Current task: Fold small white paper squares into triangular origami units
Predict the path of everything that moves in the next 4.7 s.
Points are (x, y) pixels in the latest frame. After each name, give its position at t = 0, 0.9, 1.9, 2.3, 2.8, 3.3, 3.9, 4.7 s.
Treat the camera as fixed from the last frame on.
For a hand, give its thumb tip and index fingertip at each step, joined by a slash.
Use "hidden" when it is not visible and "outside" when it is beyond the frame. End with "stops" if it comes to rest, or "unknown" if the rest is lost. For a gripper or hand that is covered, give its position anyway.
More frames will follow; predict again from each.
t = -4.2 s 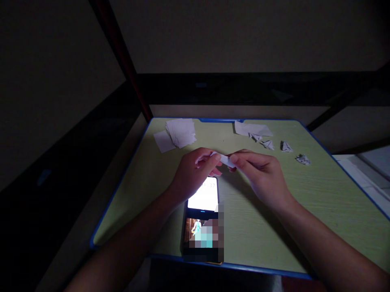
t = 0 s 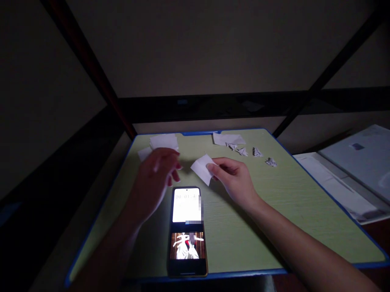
small white paper square: (204, 169) (200, 173) (198, 174) (196, 170) (196, 170) (198, 168) (188, 173) (201, 177)
left hand: (176, 155)/(182, 160) (194, 168)/(196, 172) (198, 169)/(193, 173) (195, 167)/(191, 173) (197, 171)/(194, 167) (194, 170)/(196, 164) (183, 171)/(186, 171) (196, 178)/(197, 177)
right hand: (209, 165)/(206, 167) (205, 173)/(203, 172) (203, 174)/(200, 182) (202, 175)/(200, 174) (203, 174)/(202, 162) (205, 170)/(205, 160) (209, 172)/(211, 171) (203, 178)/(200, 178)

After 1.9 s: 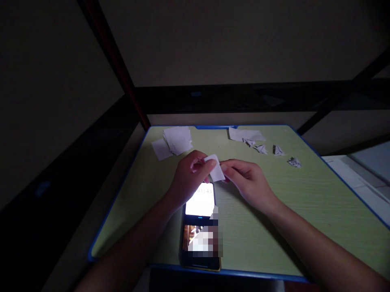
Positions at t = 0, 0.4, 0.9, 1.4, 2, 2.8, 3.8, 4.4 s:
small white paper square: (215, 168) (213, 164) (213, 164) (215, 162) (203, 166) (216, 172) (216, 173) (215, 176)
left hand: (215, 163)/(210, 167) (212, 161)/(208, 166) (213, 165)/(211, 160) (210, 163)/(212, 158) (197, 164)/(202, 165) (211, 172)/(213, 171) (210, 172)/(211, 174) (208, 174)/(207, 178)
right hand: (221, 168)/(217, 176) (219, 169)/(216, 168) (220, 169)/(219, 156) (223, 165)/(222, 154) (228, 166)/(230, 165) (220, 173)/(216, 172) (219, 174)/(216, 176) (218, 176)/(215, 179)

